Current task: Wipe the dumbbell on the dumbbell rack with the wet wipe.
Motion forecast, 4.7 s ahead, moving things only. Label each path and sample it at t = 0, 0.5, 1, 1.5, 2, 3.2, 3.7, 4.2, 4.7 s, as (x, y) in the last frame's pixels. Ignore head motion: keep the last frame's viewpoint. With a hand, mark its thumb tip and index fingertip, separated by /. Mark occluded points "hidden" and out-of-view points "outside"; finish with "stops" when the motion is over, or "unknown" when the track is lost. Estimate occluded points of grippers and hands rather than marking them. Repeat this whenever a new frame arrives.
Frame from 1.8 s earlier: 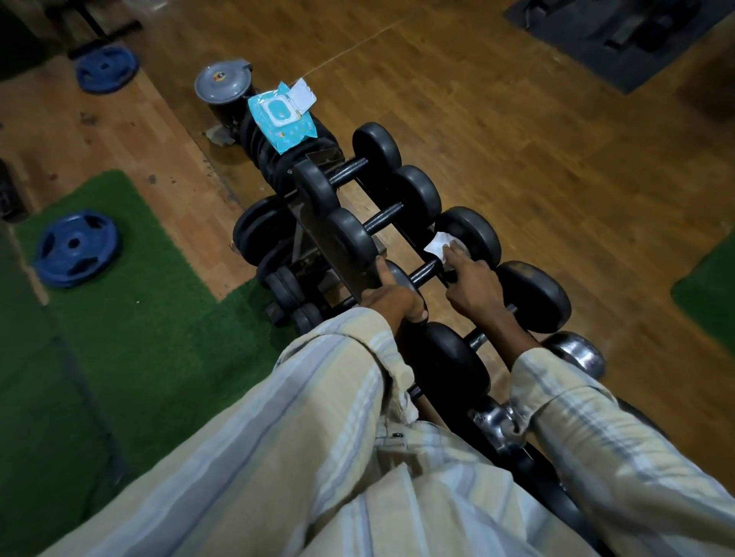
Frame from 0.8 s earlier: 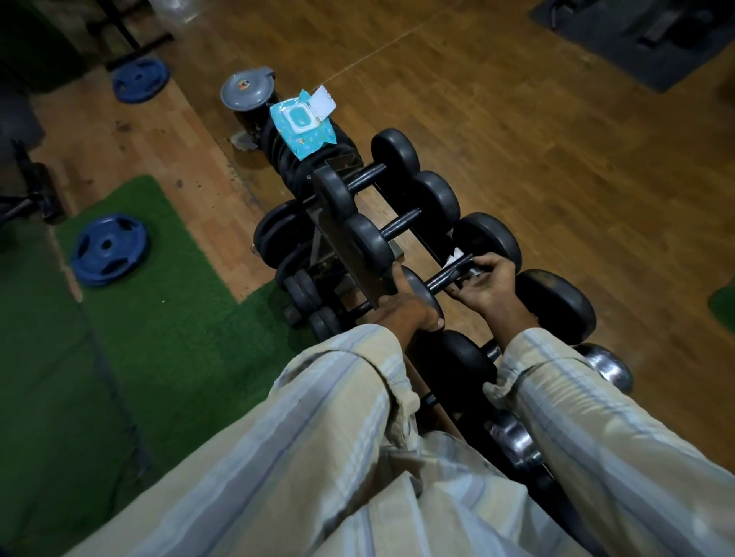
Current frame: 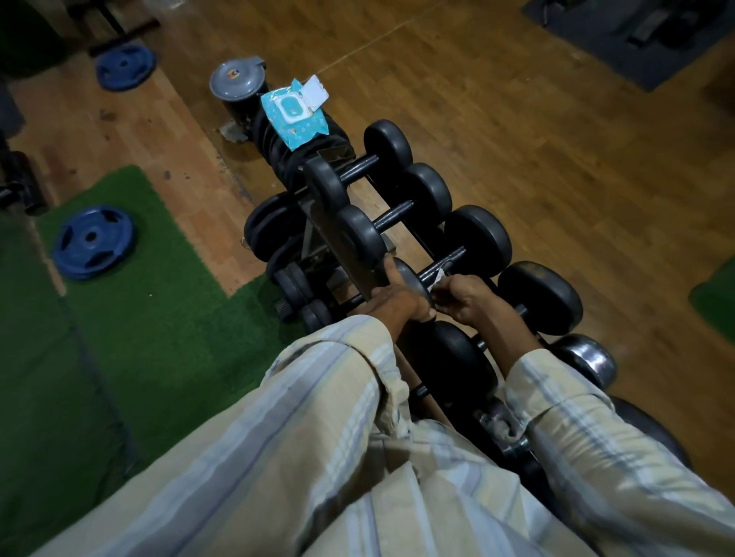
white wet wipe: (439, 278) (445, 270) (456, 263) (453, 263) (422, 267) hidden (436, 266) (459, 293) (480, 330)
left hand: (433, 318)/(381, 256) (433, 318)/(381, 256) (433, 318)/(382, 256) (434, 318)/(382, 257) (433, 320)/(381, 256) (432, 318)/(383, 255) (429, 313)/(383, 255) (462, 328)/(409, 281) (464, 367)/(433, 326)
right hand: (435, 294)/(434, 286) (437, 264)/(443, 280) (456, 256)/(454, 267) (448, 256)/(449, 277) (432, 260)/(432, 265) (431, 277)/(418, 273) (445, 297)/(419, 286) (462, 298)/(452, 296) (485, 330)/(477, 330)

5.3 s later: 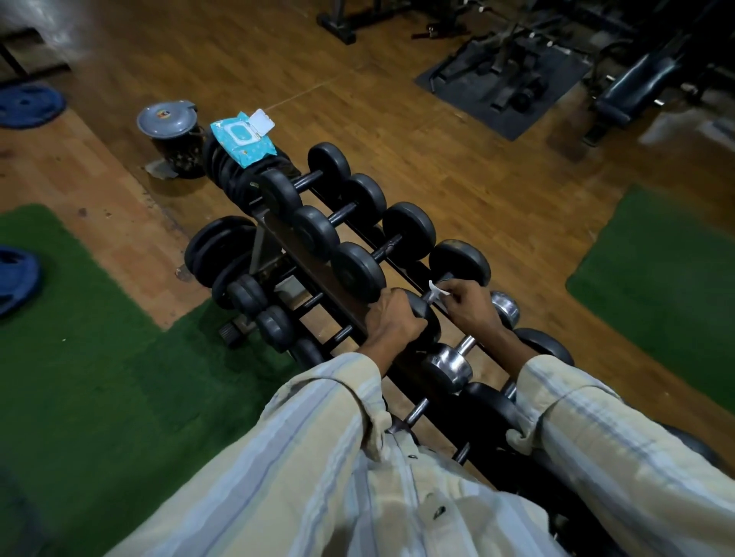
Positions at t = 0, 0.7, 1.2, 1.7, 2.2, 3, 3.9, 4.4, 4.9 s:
white wet wipe: (436, 289) (440, 293) (436, 290) (433, 288) (422, 296) (436, 312) (425, 305) (425, 303) (449, 286)
left hand: (424, 321)/(402, 300) (443, 326)/(408, 302) (445, 328)/(413, 302) (445, 327)/(412, 307) (444, 341)/(387, 285) stops
right hand: (444, 295)/(435, 295) (456, 321)/(432, 303) (433, 317)/(423, 312) (443, 325)/(414, 303) (436, 316)/(413, 278) (450, 319)/(434, 295) (447, 281)/(419, 309) (454, 277)/(417, 306) (461, 281)/(450, 280)

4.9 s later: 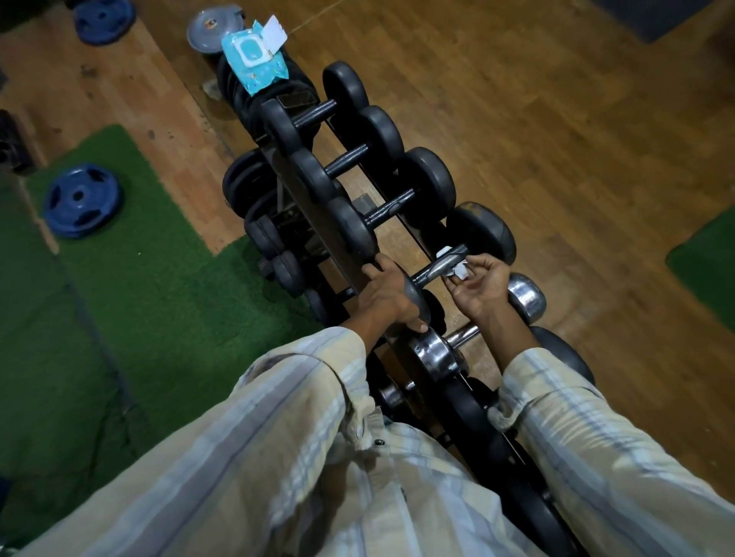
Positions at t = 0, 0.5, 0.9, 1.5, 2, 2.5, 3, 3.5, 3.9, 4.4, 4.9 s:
white wet wipe: (452, 263) (424, 275) (450, 271) (476, 266) (433, 260) (433, 259) (434, 265) (459, 243) (463, 246) (448, 246) (418, 265)
right hand: (466, 261)/(459, 255) (433, 300)/(431, 288) (454, 287)/(454, 269) (488, 262)/(488, 267) (432, 267)/(432, 263) (447, 281)/(432, 261) (426, 294)/(414, 266) (459, 289)/(467, 238) (441, 275)/(469, 245) (458, 258)/(460, 251) (425, 286)/(418, 276)

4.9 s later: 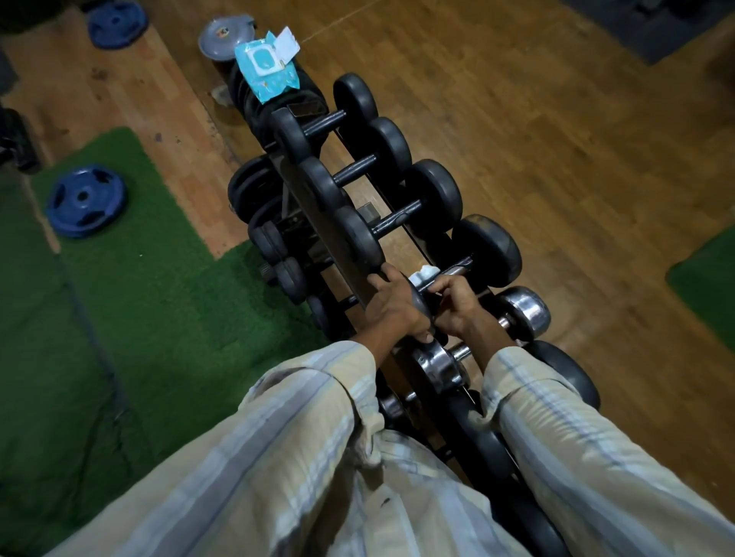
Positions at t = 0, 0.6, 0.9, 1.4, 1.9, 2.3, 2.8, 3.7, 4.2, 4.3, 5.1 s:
white wet wipe: (424, 276) (435, 295) (441, 305) (451, 322) (446, 344) (454, 352) (465, 364) (460, 351) (493, 344) (494, 343) (495, 331)
left hand: (433, 343)/(386, 264) (429, 339)/(380, 266) (430, 335)/(383, 266) (433, 346)/(394, 277) (433, 374)/(406, 295) (438, 373)/(405, 294) (437, 370)/(405, 294) (425, 366)/(404, 295) (428, 365)/(404, 295) (426, 364)/(405, 295) (422, 367)/(403, 295)
right hand: (431, 297)/(423, 287) (425, 308)/(429, 312) (428, 312)/(431, 315) (459, 324)/(466, 324) (461, 362)/(452, 365) (439, 339)/(437, 360) (471, 355)/(485, 381) (500, 327)/(452, 350) (527, 326)/(488, 333) (527, 326)/(491, 330) (515, 323)/(494, 315)

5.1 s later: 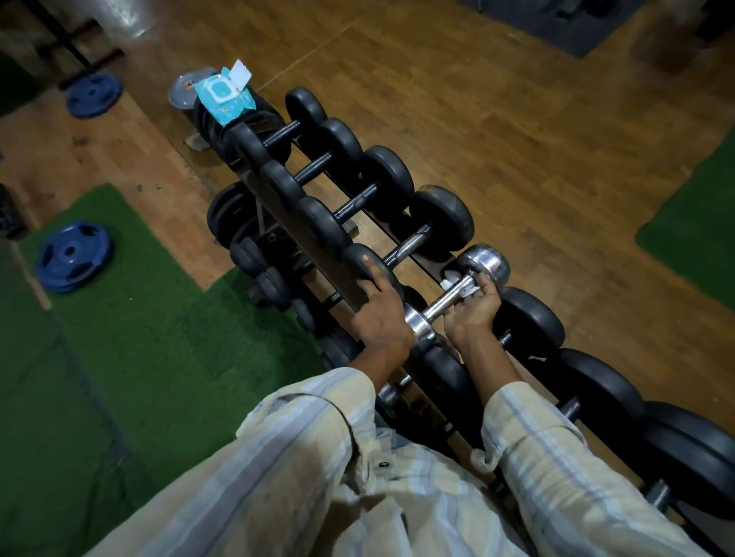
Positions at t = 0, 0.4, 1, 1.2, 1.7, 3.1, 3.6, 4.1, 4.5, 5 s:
white wet wipe: (458, 285) (463, 282) (463, 276) (457, 274) (445, 289) (432, 303) (443, 313) (457, 318) (483, 344) (496, 357)
left hand: (395, 326)/(362, 257) (405, 334)/(366, 257) (407, 331)/(365, 257) (410, 331)/(363, 257) (410, 329)/(362, 257) (389, 321)/(361, 258) (392, 325)/(362, 257) (424, 341)/(395, 305) (437, 382)/(426, 362) (458, 400)/(435, 372)
right hand: (473, 271)/(456, 271) (444, 292)/(472, 282) (432, 292)/(458, 276) (425, 287)/(452, 281) (423, 303)/(425, 311) (463, 278)/(430, 296) (447, 324)/(450, 314) (459, 325)/(466, 315) (485, 353)/(493, 342) (498, 363)/(511, 359)

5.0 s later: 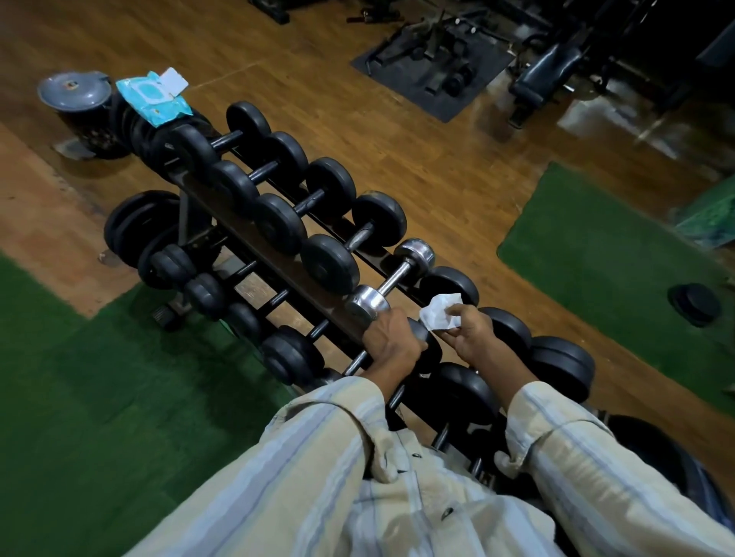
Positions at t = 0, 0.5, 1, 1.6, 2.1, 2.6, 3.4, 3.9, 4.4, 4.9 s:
white wet wipe: (441, 311) (455, 328) (421, 313) (426, 319) (427, 318) (428, 316) (429, 321) (431, 324) (450, 312) (439, 309)
left hand: (420, 344)/(400, 327) (443, 353)/(408, 327) (444, 351)/(413, 323) (439, 352)/(413, 327) (442, 352)/(417, 328) (444, 352)/(417, 328) (442, 352)/(424, 336) (458, 354)/(424, 334) (446, 350)/(425, 328) (435, 342)/(427, 328)
right hand: (444, 314)/(451, 312) (463, 327)/(459, 324) (436, 322)/(419, 317) (447, 353)/(423, 330) (430, 346)/(403, 322) (441, 355)/(415, 325) (445, 335)/(449, 334) (454, 301)/(425, 318) (463, 309)/(442, 301) (447, 325)/(444, 303)

